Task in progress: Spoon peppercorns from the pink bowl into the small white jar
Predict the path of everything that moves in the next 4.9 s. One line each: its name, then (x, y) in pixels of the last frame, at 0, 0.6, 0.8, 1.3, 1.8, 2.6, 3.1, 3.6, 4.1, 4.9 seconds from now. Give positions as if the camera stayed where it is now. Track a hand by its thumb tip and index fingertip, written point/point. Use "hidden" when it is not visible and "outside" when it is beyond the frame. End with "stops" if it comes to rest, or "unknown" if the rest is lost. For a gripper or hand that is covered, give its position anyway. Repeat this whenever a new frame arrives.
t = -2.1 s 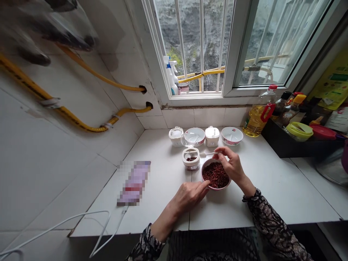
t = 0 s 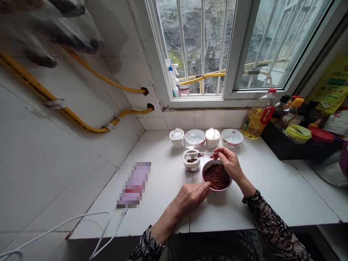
small white plastic spoon: (206, 154) (211, 169) (212, 168) (213, 167) (206, 155) (211, 169) (212, 166) (200, 153) (212, 165) (212, 164)
right hand: (217, 153)/(213, 153) (218, 161)/(213, 166) (219, 160)/(214, 165) (220, 159)/(216, 163) (218, 153)/(213, 154) (218, 161)/(213, 164) (221, 159)/(217, 160) (213, 155)/(207, 154) (219, 159)/(214, 163) (221, 157)/(217, 158)

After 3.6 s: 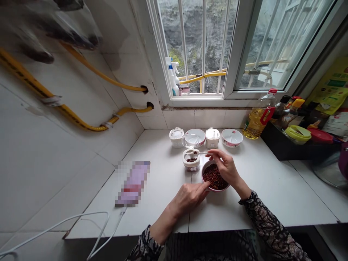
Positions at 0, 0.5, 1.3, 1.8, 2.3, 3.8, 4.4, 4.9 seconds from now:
small white plastic spoon: (200, 153) (212, 165) (212, 164) (197, 158) (210, 170) (202, 154) (213, 168) (214, 168)
right hand: (213, 155)/(207, 154) (219, 159)/(214, 162) (221, 157)/(217, 158) (209, 160)/(200, 160) (216, 163)/(212, 167) (215, 155)/(208, 154) (221, 160)/(216, 163) (221, 159)/(217, 163)

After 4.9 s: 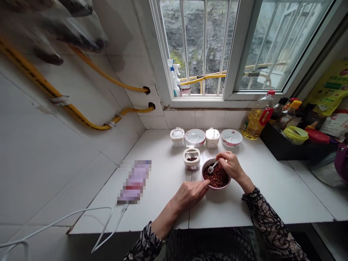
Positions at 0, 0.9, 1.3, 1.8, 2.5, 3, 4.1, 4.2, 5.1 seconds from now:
small white plastic spoon: (213, 167) (201, 155) (211, 170) (212, 167) (200, 154) (211, 164) (210, 169) (210, 170) (214, 168)
right hand: (220, 158)/(217, 162) (213, 158)/(206, 157) (216, 162)/(212, 167) (220, 159)/(216, 161) (211, 154)/(206, 155) (219, 158)/(214, 161) (217, 163)/(212, 165) (217, 163)/(213, 165) (221, 159)/(217, 162)

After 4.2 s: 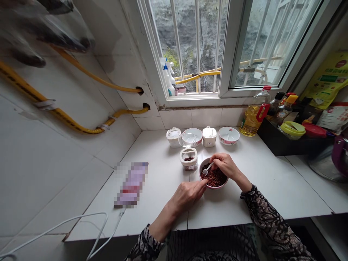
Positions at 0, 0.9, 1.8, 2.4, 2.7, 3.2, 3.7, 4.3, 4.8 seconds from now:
small white plastic spoon: (208, 169) (212, 167) (194, 157) (209, 171) (210, 168) (210, 167) (211, 164) (195, 154) (207, 168)
right hand: (215, 161)/(210, 164) (218, 157)/(214, 160) (205, 158)/(197, 158) (214, 161)/(211, 167) (217, 159)/(213, 163) (217, 158)/(213, 160) (219, 155)/(215, 157) (209, 156)/(202, 157) (212, 161)/(208, 165)

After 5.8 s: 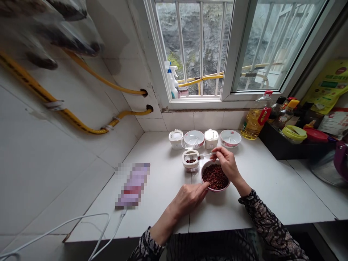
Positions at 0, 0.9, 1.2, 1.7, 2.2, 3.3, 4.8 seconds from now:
small white plastic spoon: (205, 156) (209, 171) (212, 168) (211, 170) (209, 172) (207, 156) (210, 172)
right hand: (216, 152)/(212, 153) (215, 162)/(211, 167) (219, 160)/(215, 163) (217, 161)/(213, 165) (216, 163)/(212, 167) (217, 151)/(214, 152) (216, 163)/(212, 168)

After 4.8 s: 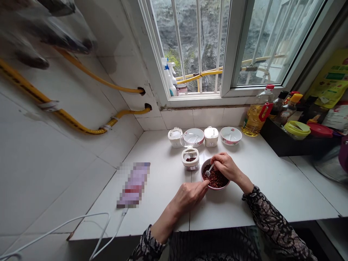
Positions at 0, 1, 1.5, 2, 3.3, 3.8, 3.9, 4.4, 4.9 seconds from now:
small white plastic spoon: (210, 170) (210, 161) (201, 154) (210, 169) (196, 155) (210, 167) stops
right hand: (216, 161)/(212, 166) (219, 153)/(216, 155) (213, 155)/(207, 156) (216, 161)/(212, 165) (210, 157)/(202, 158) (216, 160)/(211, 165) (216, 160)/(211, 164) stops

